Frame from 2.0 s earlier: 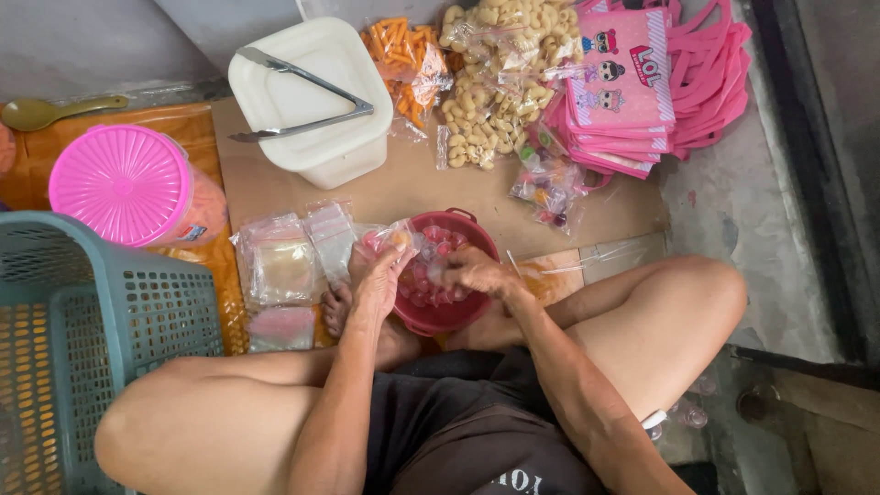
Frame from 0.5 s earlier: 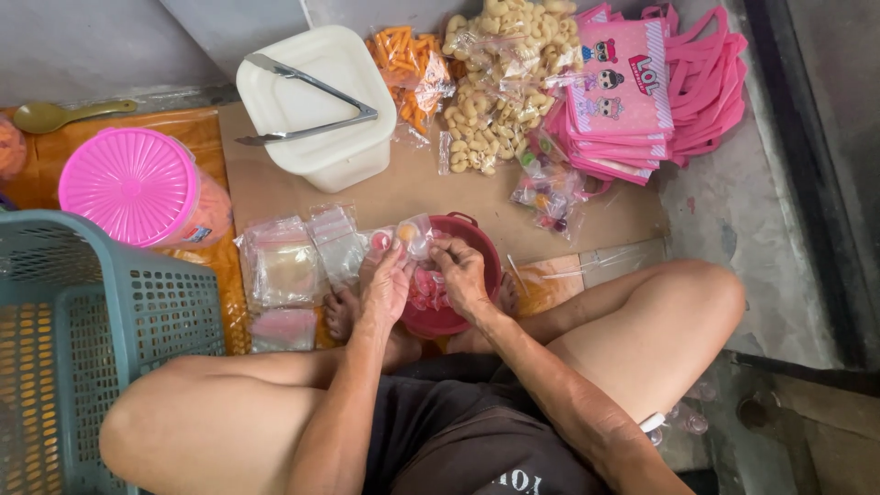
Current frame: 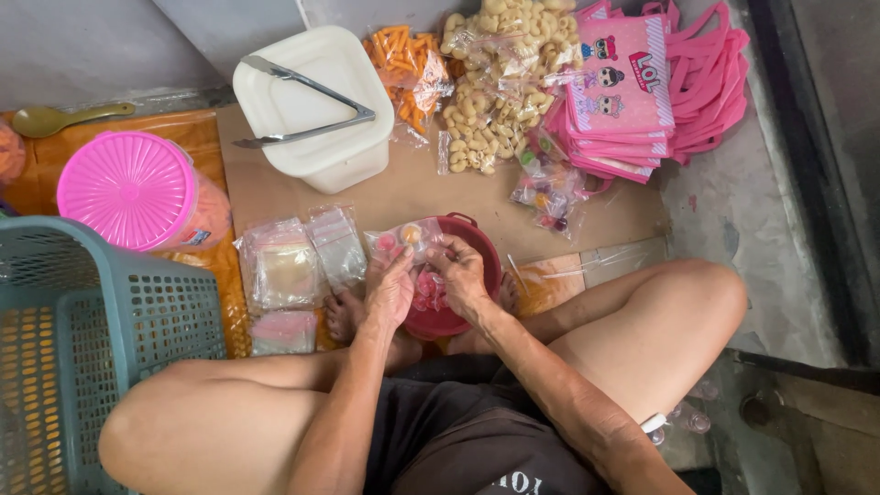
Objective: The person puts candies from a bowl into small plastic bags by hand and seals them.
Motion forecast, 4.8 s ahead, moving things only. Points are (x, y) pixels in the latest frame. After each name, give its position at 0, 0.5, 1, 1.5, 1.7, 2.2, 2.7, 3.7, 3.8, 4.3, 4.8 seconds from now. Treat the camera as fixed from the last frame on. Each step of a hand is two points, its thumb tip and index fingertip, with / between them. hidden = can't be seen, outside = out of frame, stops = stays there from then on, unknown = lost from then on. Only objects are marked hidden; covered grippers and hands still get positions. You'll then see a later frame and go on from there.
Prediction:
small clear zip bag: (404, 241) (402, 241) (428, 252) (429, 255) (430, 255) (434, 256) (434, 255) (434, 256) (433, 258) (427, 261) (431, 265)
left hand: (416, 247)/(403, 234) (418, 248)/(404, 233) (416, 251)/(409, 246) (417, 243)/(422, 240) (413, 244)/(418, 244) (429, 242)/(436, 244) (424, 248)/(428, 248) (426, 251)/(410, 237) (426, 251)/(410, 238) (410, 248)/(394, 241) (418, 248)/(402, 242)
right hand: (425, 252)/(427, 238) (427, 252)/(423, 247) (445, 239)/(445, 228) (443, 238)/(450, 225) (446, 236)/(453, 222) (441, 239)/(451, 224) (438, 243)/(448, 227) (439, 248)/(448, 236) (440, 247)/(449, 234) (450, 236)/(460, 229) (437, 250)/(455, 230)

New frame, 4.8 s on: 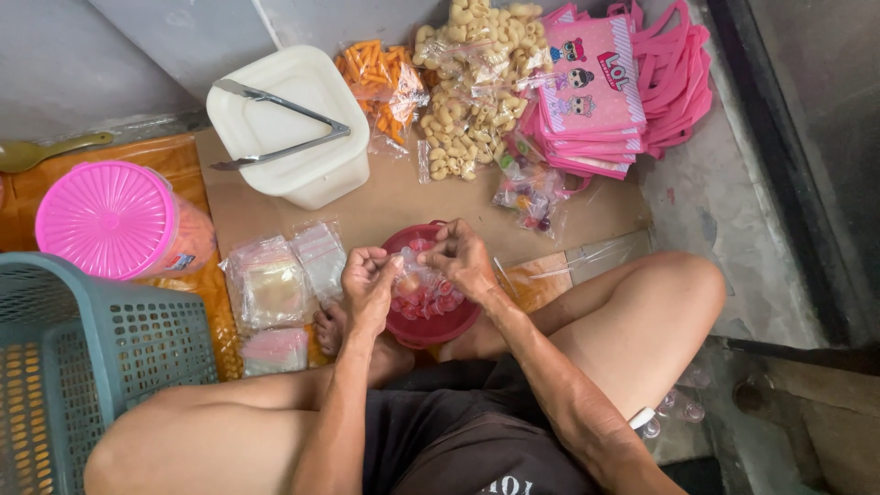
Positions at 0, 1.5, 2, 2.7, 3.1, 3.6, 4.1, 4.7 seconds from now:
small clear zip bag: (415, 274) (567, 218) stops
small clear zip bag: hidden (325, 258) (387, 233) (384, 263) (366, 266) (370, 265) (375, 270) (375, 260)
left hand: (399, 258)/(383, 253) (360, 308)/(353, 289) (390, 261)/(388, 255) (413, 270)/(403, 258) (385, 265)/(375, 271) (391, 256)/(384, 262) (412, 264)/(403, 259) (393, 259)/(382, 252)
right hand: (418, 259)/(435, 238) (518, 210)/(511, 230) (449, 213)/(449, 216) (407, 276)/(415, 260) (430, 289)/(420, 276) (407, 282)/(405, 261) (410, 270)/(401, 265) (408, 262)/(404, 258)

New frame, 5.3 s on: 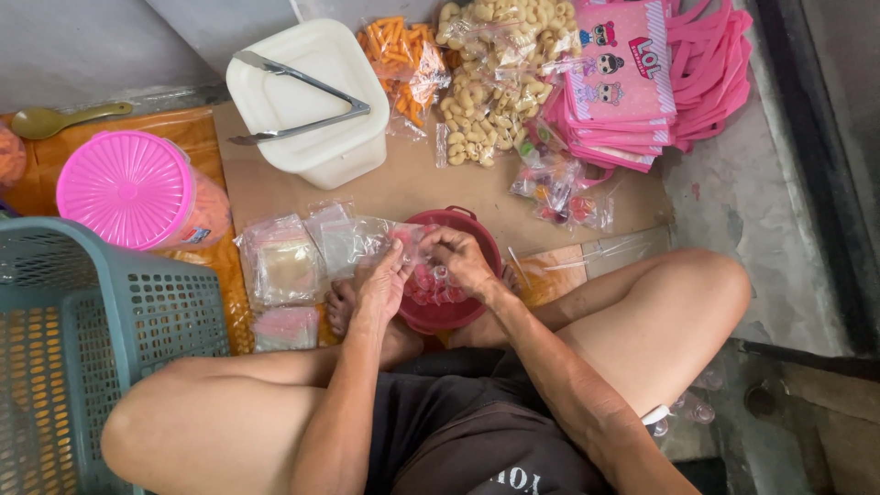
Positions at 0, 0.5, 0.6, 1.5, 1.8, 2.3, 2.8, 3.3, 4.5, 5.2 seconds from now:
left hand: (403, 242)/(399, 241) (386, 242)/(377, 241) (388, 242)/(380, 240) (406, 248)/(398, 242) (404, 243)/(395, 239) (395, 239)/(387, 240) (401, 241)/(388, 240) (413, 243)/(400, 237) (409, 242)/(401, 236) (396, 241)/(385, 240)
right hand: (427, 248)/(419, 245) (424, 286)/(419, 268) (434, 290)/(433, 282) (420, 257)/(414, 234) (418, 259)/(406, 252) (423, 275)/(417, 241) (419, 270)/(424, 254) (421, 253)/(426, 237) (421, 242)/(417, 231) (390, 259)/(392, 265)

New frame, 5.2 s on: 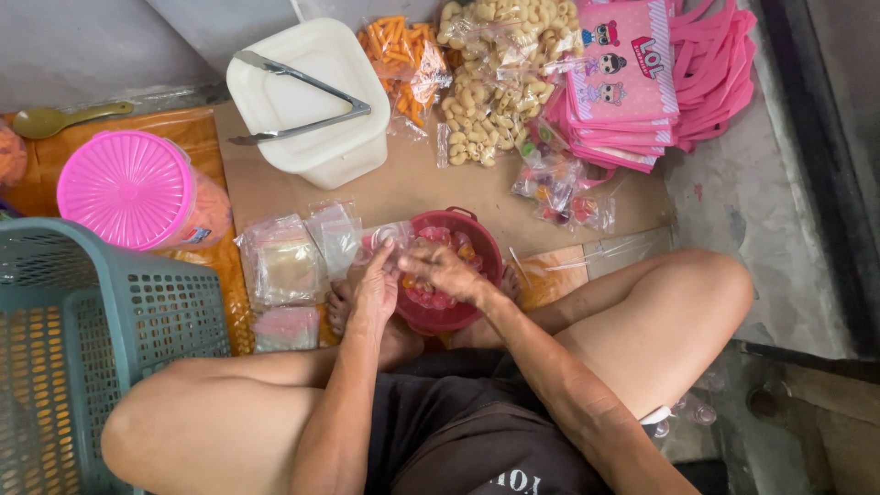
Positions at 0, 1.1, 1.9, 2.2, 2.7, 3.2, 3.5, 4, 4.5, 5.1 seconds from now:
small clear zip bag: (385, 245) (385, 249) (396, 247) (397, 248) (417, 256) (423, 256) (423, 256) (427, 258) (432, 259) (422, 263)
left hand: (396, 242)/(384, 241) (392, 243)/(385, 245) (406, 243)/(402, 242) (403, 243)/(402, 244) (412, 246)/(410, 237) (414, 240)/(415, 244) (414, 243)/(415, 243) (420, 245)/(423, 242) (431, 250)/(429, 242) (410, 250)/(408, 248)
right hand: (390, 260)/(391, 267) (398, 255)/(403, 245) (415, 252)/(408, 249) (413, 256)/(414, 247) (434, 245)/(428, 239) (437, 238)/(444, 222) (437, 238)/(446, 224) (436, 243)/(443, 225) (434, 248)/(442, 233) (431, 247)/(445, 234)

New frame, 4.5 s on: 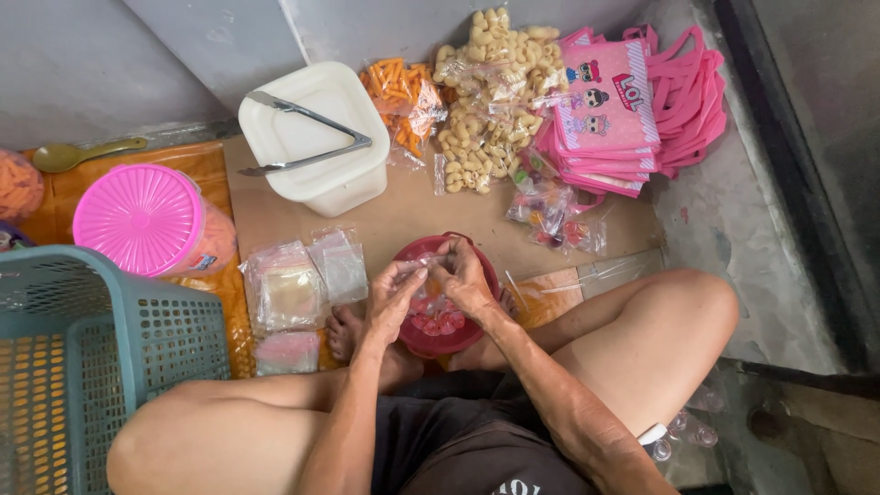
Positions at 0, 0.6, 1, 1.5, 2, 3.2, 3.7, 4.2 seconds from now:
small clear zip bag: (429, 279) (420, 283) (421, 284) (438, 291) (534, 246) (546, 257) stops
small clear zip bag: hidden hidden hidden hidden (339, 262) (409, 276) (400, 264) (371, 270)
left hand: (428, 269)/(426, 262) (407, 271)/(406, 268) (404, 264)/(405, 266) (422, 272)/(425, 276) (347, 271)/(336, 274) (393, 289)/(399, 286) (432, 284)/(415, 279) (391, 270)/(387, 278)
right hand: (431, 268)/(438, 254) (428, 267)/(441, 255) (430, 264)/(447, 256) (438, 275)/(438, 261) (557, 238)/(575, 207) (418, 274)/(416, 242) (429, 265)/(432, 257) (453, 300)/(454, 294)

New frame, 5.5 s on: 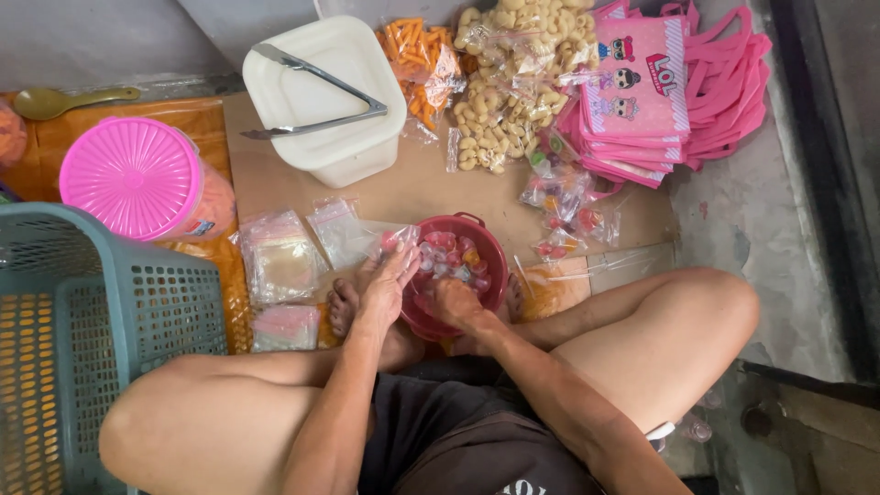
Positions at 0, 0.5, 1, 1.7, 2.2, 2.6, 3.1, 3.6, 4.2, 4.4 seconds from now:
small clear zip bag: (384, 241) (378, 240) (405, 242) (411, 246) (413, 248) (394, 249) (387, 252) (404, 250) (390, 248) (386, 249)
orange jelly candy: hidden hidden hidden hidden hidden hidden (433, 247) (417, 245) (400, 243) (395, 242)
left hand: (406, 241)/(399, 241) (393, 239)/(393, 244) (426, 251)/(421, 249) (403, 240)/(399, 232) (413, 240)/(407, 237) (416, 248)/(398, 242) (400, 243)/(386, 242) (424, 254)/(398, 244) (413, 245)/(382, 242) (410, 247)/(385, 246)
right hand: (420, 307)/(425, 298) (425, 302)/(422, 291) (429, 256)/(433, 246) (433, 265)/(422, 269) (436, 266)/(415, 263) (431, 310)/(440, 298) (427, 259)/(431, 240) (432, 255)/(431, 249) (427, 305)/(424, 293) (428, 309)/(437, 285)

